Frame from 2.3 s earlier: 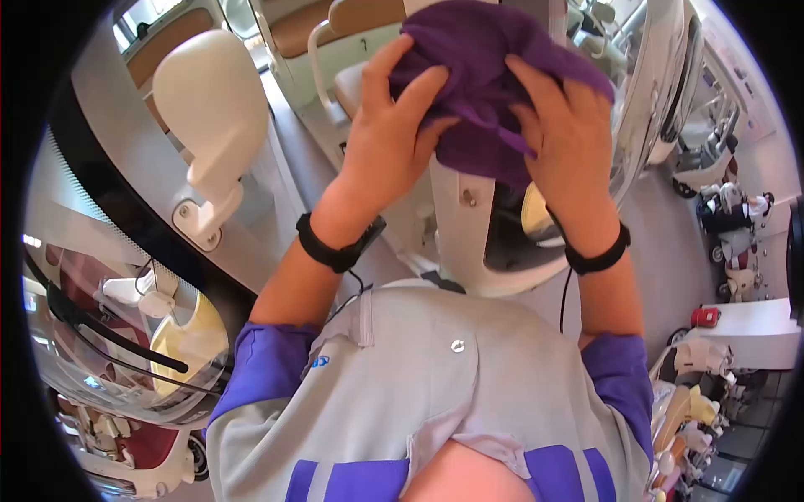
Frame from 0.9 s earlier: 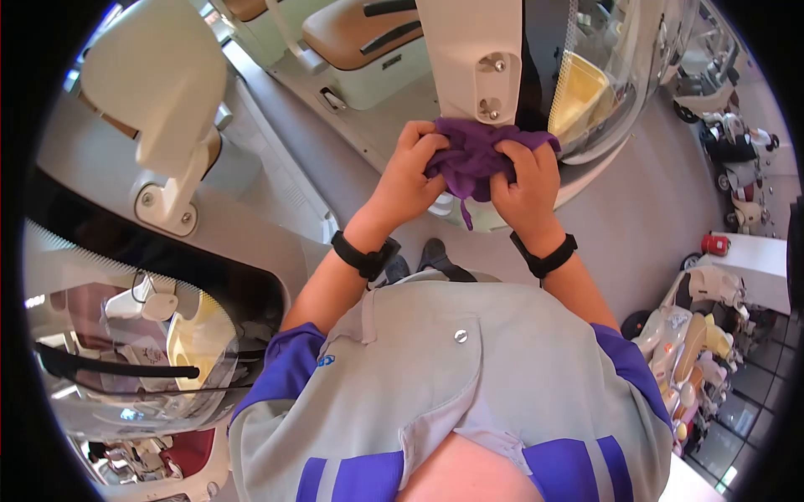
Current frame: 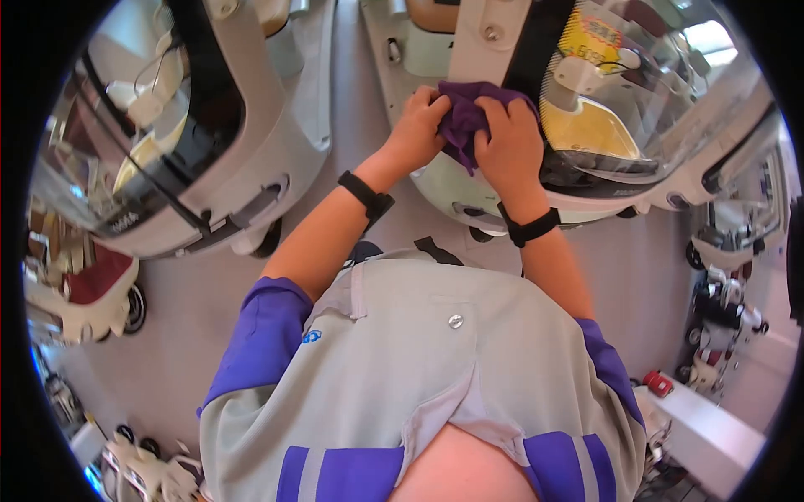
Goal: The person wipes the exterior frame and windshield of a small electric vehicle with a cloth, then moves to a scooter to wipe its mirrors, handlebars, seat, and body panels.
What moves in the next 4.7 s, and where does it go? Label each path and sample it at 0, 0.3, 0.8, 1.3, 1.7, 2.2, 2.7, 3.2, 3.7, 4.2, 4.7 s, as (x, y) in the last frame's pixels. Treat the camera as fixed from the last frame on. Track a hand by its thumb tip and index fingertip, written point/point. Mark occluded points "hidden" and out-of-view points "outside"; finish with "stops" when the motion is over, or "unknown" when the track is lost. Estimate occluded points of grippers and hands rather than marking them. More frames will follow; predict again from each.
purple cloth: (470, 113) (456, 166) (500, 182) (558, 205) (477, 166) (480, 70) (490, 88) (502, 182) (582, 202) (572, 209) (549, 206)
left hand: (448, 130)/(452, 103) (440, 178)/(440, 159) (483, 190)/(491, 179) (534, 223)/(543, 219) (451, 179)/(461, 172) (460, 94)/(468, 71) (464, 121)/(475, 90) (498, 215)/(500, 197) (557, 226)/(570, 212) (559, 222)/(573, 214) (536, 220)/(554, 216)
right hand: (486, 125)/(479, 101) (469, 179)/(461, 168) (517, 201)/(515, 185) (565, 217)/(573, 202) (485, 188)/(488, 164) (488, 89)/(493, 59) (494, 114)/(499, 84) (511, 205)/(511, 184) (585, 221)/(598, 203) (573, 230)/(581, 209) (541, 226)/(554, 208)

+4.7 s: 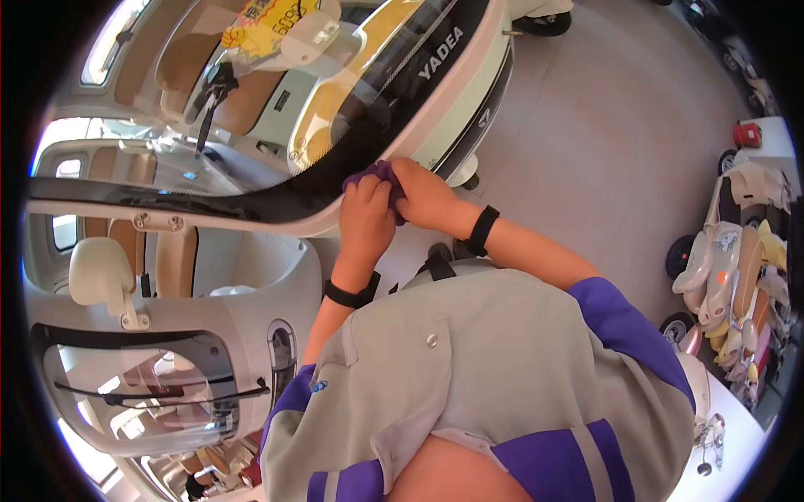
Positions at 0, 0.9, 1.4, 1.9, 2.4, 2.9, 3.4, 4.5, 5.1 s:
purple cloth: (381, 179) outside outside outside outside outside hidden hidden hidden
left hand: (383, 206)/(388, 185) (511, 12)/outside (523, 0)/outside outside outside outside unknown
right hand: (401, 197)/(391, 171) outside outside outside outside outside unknown

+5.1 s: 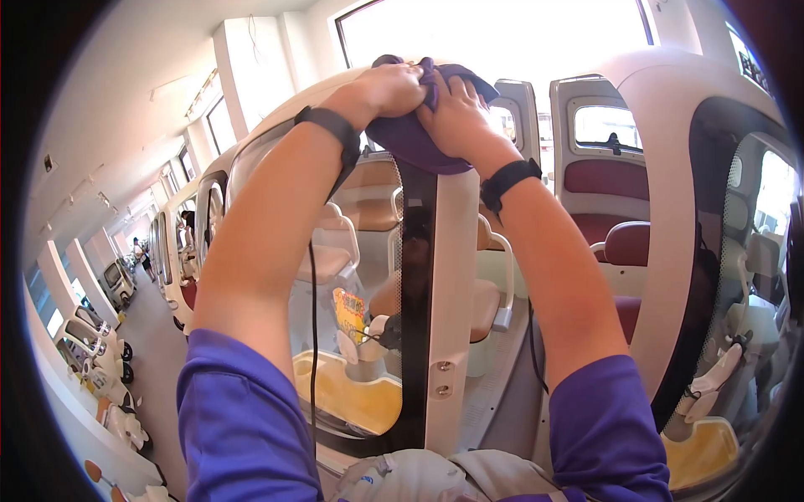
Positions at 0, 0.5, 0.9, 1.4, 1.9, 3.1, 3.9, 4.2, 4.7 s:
purple cloth: (427, 113) (445, 146) (423, 135) (412, 224) (360, 291) (304, 204) (303, 226) (288, 343) (310, 376)
left hand: (426, 86)/(413, 69) (443, 122)/(447, 98) (422, 93)/(416, 79) (404, 245)/(400, 194) (367, 333)/(339, 287) (295, 219)/(290, 184) (299, 253)/(284, 211) (300, 380)/(279, 351) (323, 407)/(305, 381)
right hand: (423, 107)/(440, 73) (434, 189)/(458, 144) (437, 142)/(437, 106) (408, 276)/(415, 231) (378, 347)/(372, 308) (308, 225)/(305, 190) (310, 224)/(311, 206) (296, 366)/(291, 347) (333, 394)/(320, 377)

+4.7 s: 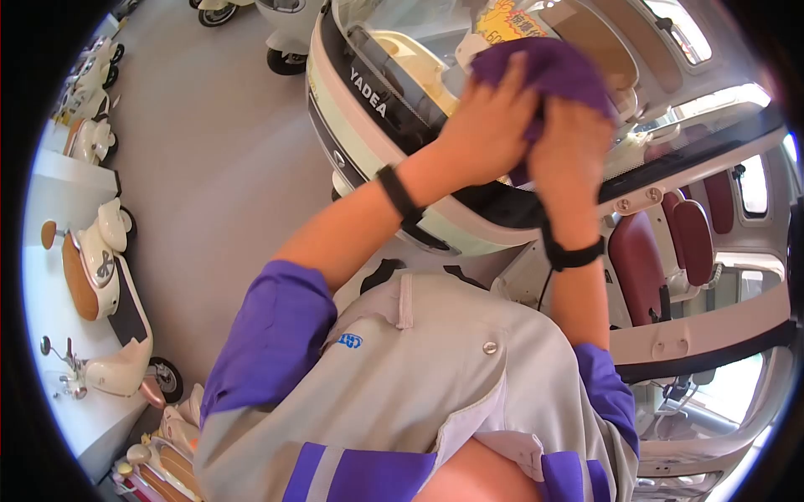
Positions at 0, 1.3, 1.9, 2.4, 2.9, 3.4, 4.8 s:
purple cloth: (540, 85) (366, 48) (471, 113) (378, 132) (310, 36) (310, 50) outside
left hand: (522, 131)/(534, 86) (361, 80)/(362, 46) (439, 138)/(468, 108) (346, 138)/(368, 130) (303, 57)/(312, 33) (297, 66)/(309, 41) outside
right hand: (551, 127)/(551, 96) (354, 74)/(360, 58) (454, 148)/(472, 131) (374, 151)/(379, 137) (301, 35)/(303, 28) (304, 68)/(308, 50) outside

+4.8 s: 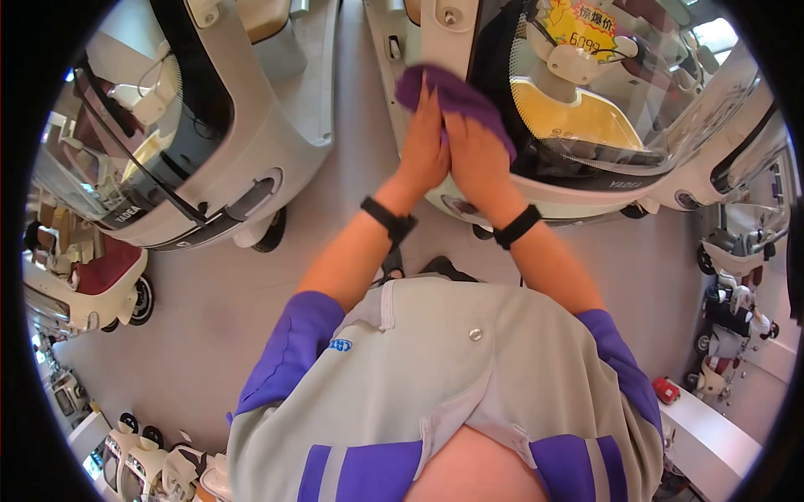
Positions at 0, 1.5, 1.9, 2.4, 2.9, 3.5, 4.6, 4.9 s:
purple cloth: (452, 103) (483, 143) (508, 406) outside outside outside outside outside
left hand: (450, 126)/(438, 86) (457, 168)/(476, 150) (523, 392)/(528, 388) outside outside outside outside outside
right hand: (451, 141)/(447, 119) (470, 177)/(471, 171) (512, 430)/(523, 423) outside outside outside outside outside

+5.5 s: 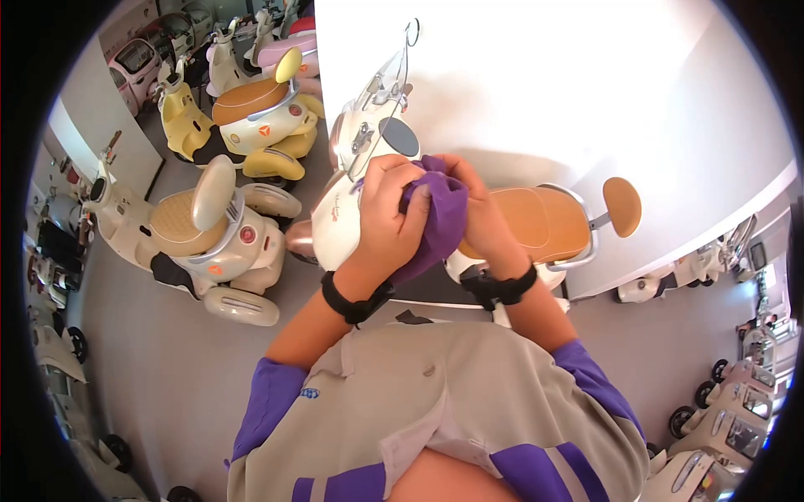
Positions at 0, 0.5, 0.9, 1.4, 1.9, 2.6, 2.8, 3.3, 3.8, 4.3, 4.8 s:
purple cloth: (437, 211) (440, 224) (440, 226) (368, 234) (379, 244) (388, 210) (391, 227) (393, 209) (402, 221) (376, 204) (281, 137)
left hand: (423, 192)/(422, 175) (429, 230)/(424, 224) (446, 258)/(435, 244) (342, 217)/(337, 210) (355, 230)/(351, 225) (382, 209)/(376, 200) (397, 239)/(391, 228) (413, 233)/(403, 226) (396, 221)/(388, 210) (374, 196)/(373, 187) (269, 134)/(261, 130)
right hand: (440, 177)/(426, 163) (435, 189)/(427, 173) (442, 195)/(435, 176) (377, 228)/(377, 212) (392, 240)/(388, 222) (401, 199)/(405, 192) (415, 228)/(416, 220) (401, 194)/(396, 185) (408, 213)/(410, 207) (387, 221)/(385, 209) (324, 187)/(294, 148)

